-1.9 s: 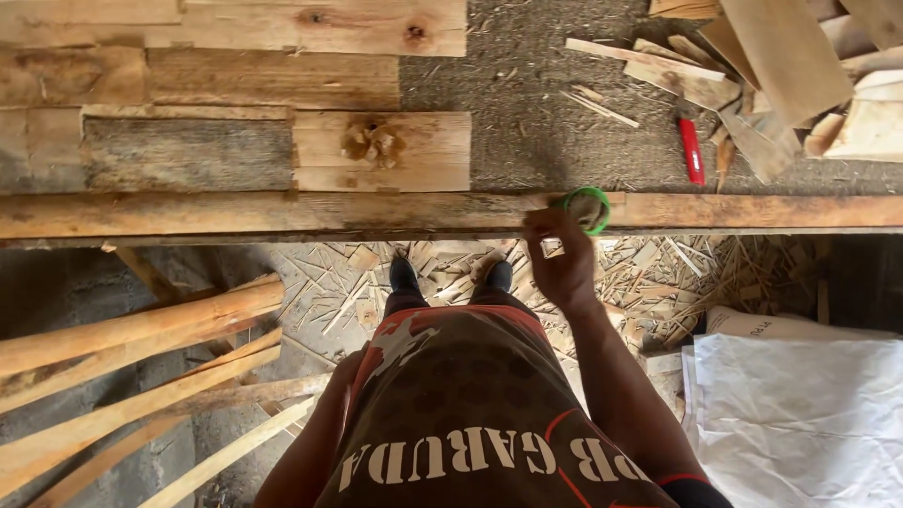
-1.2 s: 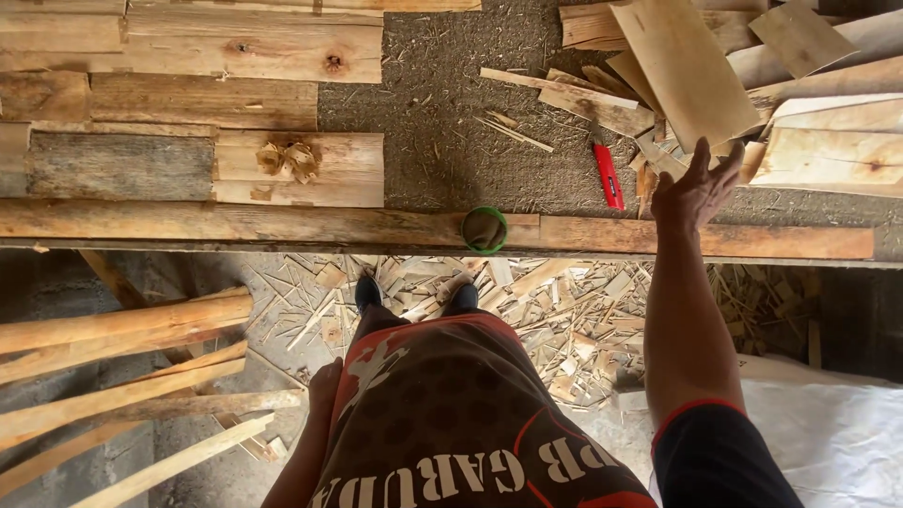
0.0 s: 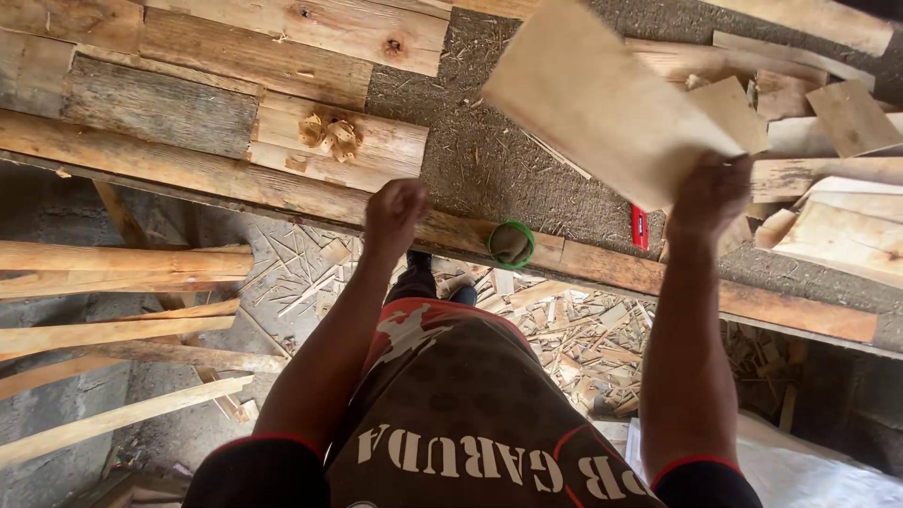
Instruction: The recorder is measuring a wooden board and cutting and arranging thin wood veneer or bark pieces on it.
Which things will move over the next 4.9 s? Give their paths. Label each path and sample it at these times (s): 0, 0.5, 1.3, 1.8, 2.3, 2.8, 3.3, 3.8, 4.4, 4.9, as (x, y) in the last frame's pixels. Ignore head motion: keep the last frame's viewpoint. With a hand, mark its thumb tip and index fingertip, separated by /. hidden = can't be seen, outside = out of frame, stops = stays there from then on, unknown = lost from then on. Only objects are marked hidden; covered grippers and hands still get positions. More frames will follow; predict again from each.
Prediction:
pale rectangular veneer sheet: (614, 106) (471, 120) (209, 102) (250, 139) (251, 146) (241, 128) (204, 120) (424, 89) (515, 91) (530, 70)
long narrow veneer strip: (607, 110) (607, 110) (607, 110) (581, 127) (640, 88) (677, 107) stops
mottled veneer scrap: (641, 140) (641, 140) (641, 140) (610, 98) outside outside (630, 113) (662, 142) stops
bunch of thin wood splinters: (562, 157) (552, 149) (539, 138) (555, 121) (651, 109) hidden hidden hidden hidden hidden
left hand: (420, 190)/(423, 186) (405, 135)/(402, 127) (152, 143)/(155, 139) (188, 169)/(189, 159) (189, 177)/(195, 169) (193, 164)/(199, 161) (165, 163)/(155, 151) (371, 115)/(366, 113) (422, 105)/(422, 95) (436, 94)/(436, 72)
right hand: (719, 152)/(713, 150) (569, 144)/(561, 140) (529, 142)/(564, 102) (543, 110)/(561, 96) (637, 93)/(655, 97) (581, 116)/(556, 96) (602, 143)/(599, 107) (531, 102)/(510, 113) (572, 105)/(583, 93) (588, 87)/(606, 77)

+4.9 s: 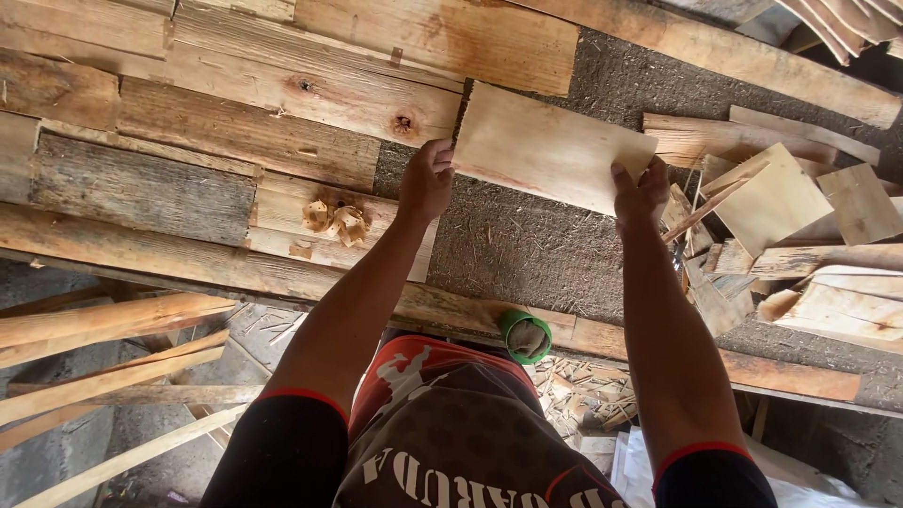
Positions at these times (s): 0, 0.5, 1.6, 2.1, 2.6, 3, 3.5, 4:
pale rectangular veneer sheet: (553, 147) (550, 129) (542, 130) stops
left hand: (450, 169)/(449, 143) (458, 169)/(455, 135) (425, 153)/(451, 135) (427, 153)/(458, 128) stops
right hand: (614, 166)/(633, 155) (610, 142)/(628, 131) (599, 141)/(618, 134) stops

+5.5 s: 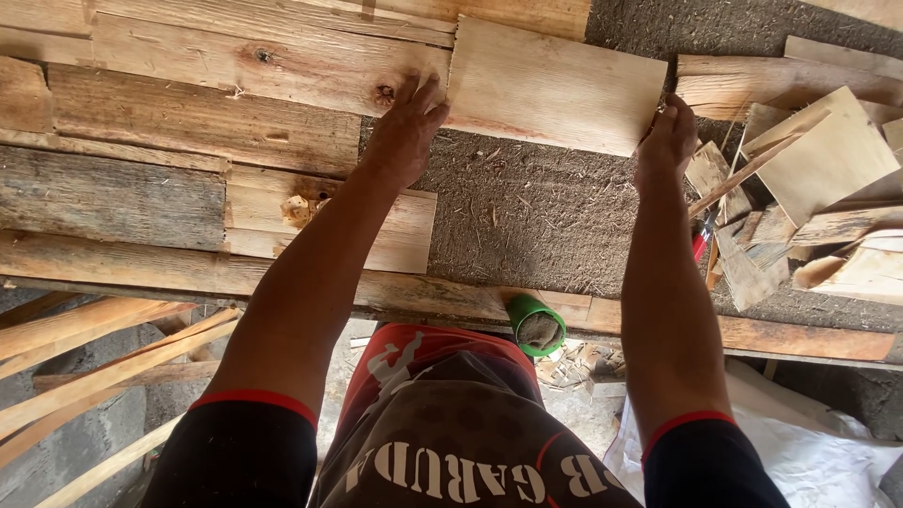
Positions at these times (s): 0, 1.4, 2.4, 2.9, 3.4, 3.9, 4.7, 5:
pale rectangular veneer sheet: (555, 85) (593, 160) (602, 129) (561, 94) (560, 92) (563, 93) (554, 91) (549, 90)
right hand: (672, 106)/(662, 89) (672, 98)/(672, 81) (674, 161)/(705, 141) (633, 99)/(651, 85) (631, 99)/(646, 84) (630, 98)/(645, 85) (621, 102)/(650, 90) (617, 100)/(654, 89)

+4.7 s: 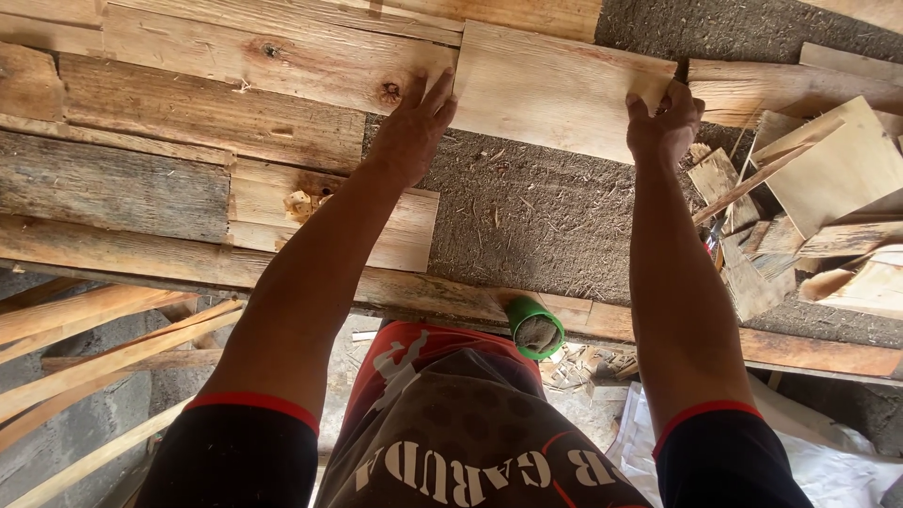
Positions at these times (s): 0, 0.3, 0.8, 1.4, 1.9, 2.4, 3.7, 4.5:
red utility knife: (710, 244) (710, 244) (710, 244) (705, 256) (696, 261) (704, 281) (512, 50) (510, 47)
left hand: (414, 129)/(457, 93) (424, 128)/(451, 98) (445, 141)/(487, 87) (445, 135)/(486, 86) (439, 123)/(489, 90) (439, 125)/(484, 89) (450, 131)/(482, 97) (446, 137)/(480, 98)
right hand: (630, 103)/(660, 92) (627, 101)/(664, 91) (623, 106)/(662, 95) (700, 244)/(708, 250) (674, 281)/(692, 280) (687, 282)/(689, 286) (532, 53)/(520, 47) (542, 54)/(520, 49)

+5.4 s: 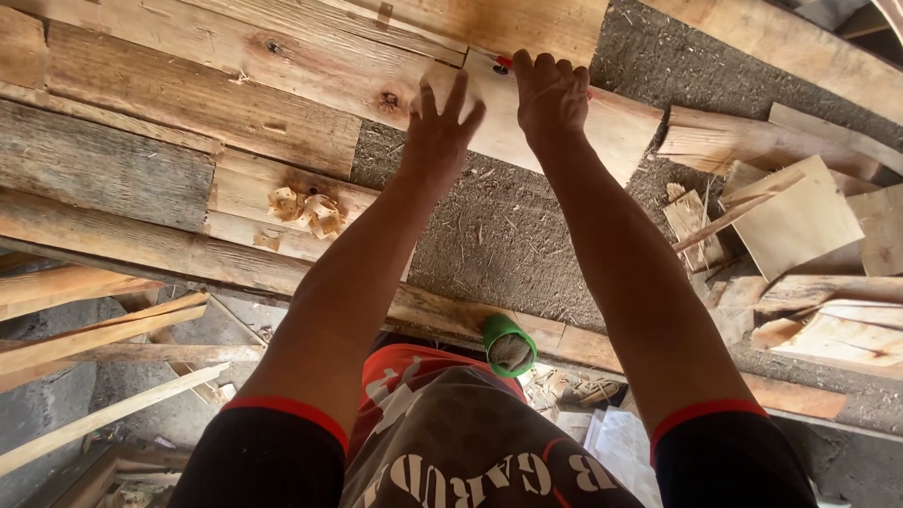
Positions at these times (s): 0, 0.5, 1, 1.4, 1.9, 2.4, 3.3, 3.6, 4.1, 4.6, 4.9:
pale rectangular veneer sheet: (556, 120) (578, 136) (594, 154) (572, 157) (564, 159) stops
red utility knife: (519, 68) (567, 86) (692, 106) (638, 116) (621, 116) (613, 115) (607, 125) (608, 134) (606, 151) (605, 173) (600, 193)
left hand: (449, 140)/(482, 100) (498, 129)/(483, 95) (611, 33)/(629, 17) (607, 55)/(619, 38) (565, 230)/(593, 155) (560, 231)/(588, 156) (555, 224)/(587, 157) stops
right hand: (536, 86)/(527, 62) (593, 107)/(576, 93) (689, 122)/(708, 82) (640, 135)/(648, 103) (617, 149)/(634, 100) (595, 152)/(628, 97) (597, 158)/(617, 107) (612, 165)/(618, 114) (612, 184)/(617, 135) (612, 206)/(613, 157) (607, 220)/(607, 179)

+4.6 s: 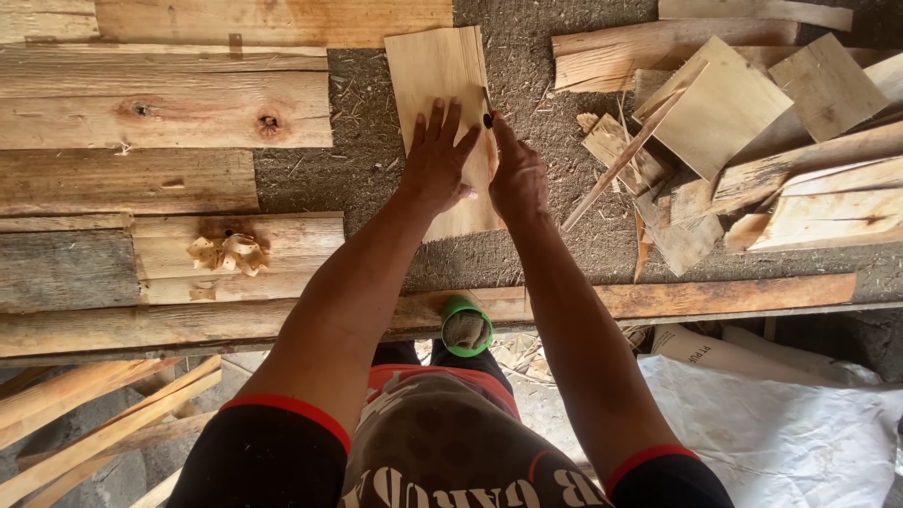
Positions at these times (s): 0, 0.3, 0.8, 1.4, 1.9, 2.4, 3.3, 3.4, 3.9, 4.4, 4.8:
red utility knife: (494, 131) (497, 153) (497, 179) (502, 207) (505, 234) (534, 271) (555, 222) stops
long narrow veneer strip: (634, 148) (634, 148) (634, 148) (634, 148) (634, 148) (634, 148) (631, 99) (615, 105) (482, 108) (484, 116) (713, 307)
thin veneer edge sliver: hidden hidden hidden hidden hidden (491, 131) (491, 131) (491, 131) (491, 131) (492, 134) (718, 322)
left hand: (475, 197)/(477, 121) (473, 196)/(478, 121) (474, 197)/(477, 122) (472, 203)/(493, 128) (470, 200)/(492, 127) (468, 198)/(492, 123) (462, 189)/(409, 126) (446, 187)/(400, 138) (446, 230)/(440, 176) (447, 233)/(439, 173) (443, 237)/(440, 171)
right hand: (516, 161)/(497, 113) (518, 177)/(500, 137) (514, 211)/(500, 159) (517, 236)/(505, 191) (518, 263)/(508, 218) (542, 282)/(527, 259) (613, 179)/(610, 179) (605, 175)/(599, 176) (503, 181)/(516, 170) (509, 198)/(516, 188) (637, 293)/(643, 283)

